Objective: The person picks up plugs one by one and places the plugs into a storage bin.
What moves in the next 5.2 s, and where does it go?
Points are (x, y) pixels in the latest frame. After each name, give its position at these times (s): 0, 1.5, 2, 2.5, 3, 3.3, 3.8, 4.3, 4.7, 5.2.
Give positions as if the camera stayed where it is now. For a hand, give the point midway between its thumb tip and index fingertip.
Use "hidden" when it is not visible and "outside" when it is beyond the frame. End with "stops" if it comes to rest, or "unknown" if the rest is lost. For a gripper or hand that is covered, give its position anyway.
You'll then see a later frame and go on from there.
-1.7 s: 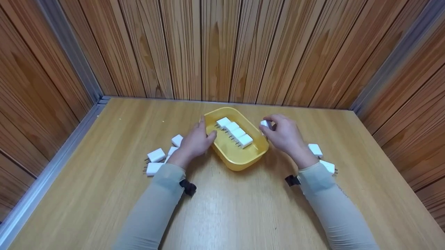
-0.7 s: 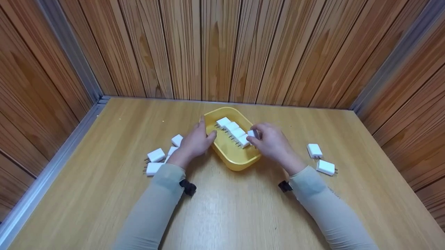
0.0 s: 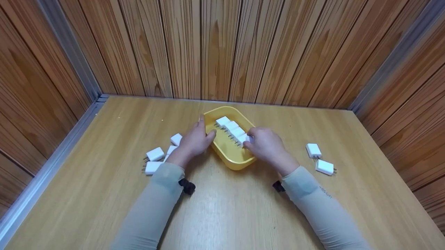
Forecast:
right hand: (248, 141) (253, 150) (253, 151) (251, 148) (250, 146) (251, 145) (251, 145) (247, 143) (249, 136) (259, 130)

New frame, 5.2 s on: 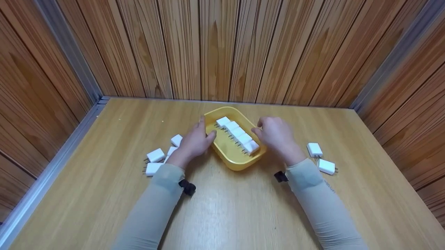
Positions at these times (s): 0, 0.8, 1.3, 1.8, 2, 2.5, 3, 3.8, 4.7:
white plug adapter: (314, 149) (314, 149) (314, 149) (314, 149) (314, 149) (314, 149) (311, 151) (309, 149) (302, 146)
right hand: (259, 130) (278, 124) (289, 130) (295, 134) (298, 137) (302, 145) (303, 149) (304, 147) (299, 143)

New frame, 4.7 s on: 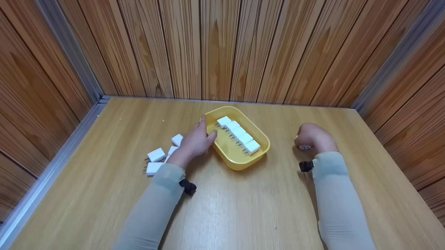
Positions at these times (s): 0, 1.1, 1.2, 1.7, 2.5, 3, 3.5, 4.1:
white plug adapter: (304, 146) (290, 136) (288, 135) (283, 133) (276, 129) (271, 129) (265, 130) (257, 138)
right hand: (300, 142) (291, 136) (289, 135) (283, 134) (275, 132) (269, 131) (264, 134) (256, 140)

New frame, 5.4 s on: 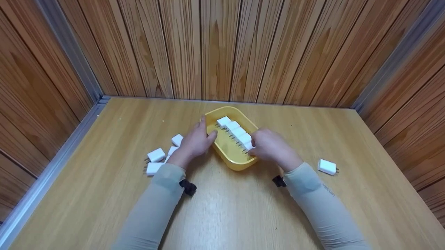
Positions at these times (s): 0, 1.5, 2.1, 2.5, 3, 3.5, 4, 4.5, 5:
right hand: (255, 151) (256, 152) (255, 153) (254, 153) (252, 153) (250, 148) (255, 140) (270, 140) (285, 140)

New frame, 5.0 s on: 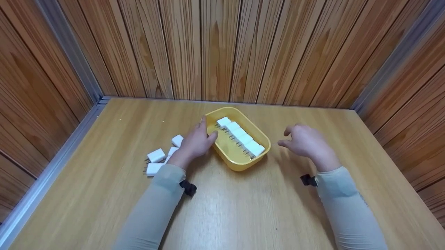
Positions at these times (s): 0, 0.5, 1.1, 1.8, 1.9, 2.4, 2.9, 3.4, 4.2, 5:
white plug adapter: (327, 167) (327, 167) (327, 167) (323, 167) (322, 166) (315, 161) (309, 156) (304, 148) (285, 136) (258, 130)
right hand: (285, 141) (297, 151) (315, 167) (323, 169) (322, 170) (318, 165) (309, 158) (303, 149) (286, 136) (260, 131)

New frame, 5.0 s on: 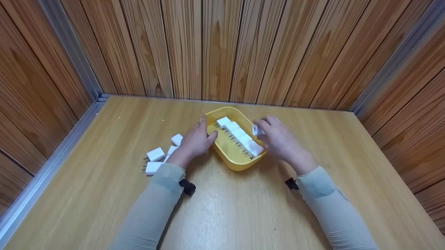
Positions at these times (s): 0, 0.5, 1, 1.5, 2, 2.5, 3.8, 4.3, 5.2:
white plug adapter: (258, 130) (248, 128) (237, 123) (229, 120) (224, 118) (218, 118) (211, 127) stops
right hand: (259, 131) (248, 130) (238, 125) (231, 122) (227, 120) (221, 119) (213, 124) stops

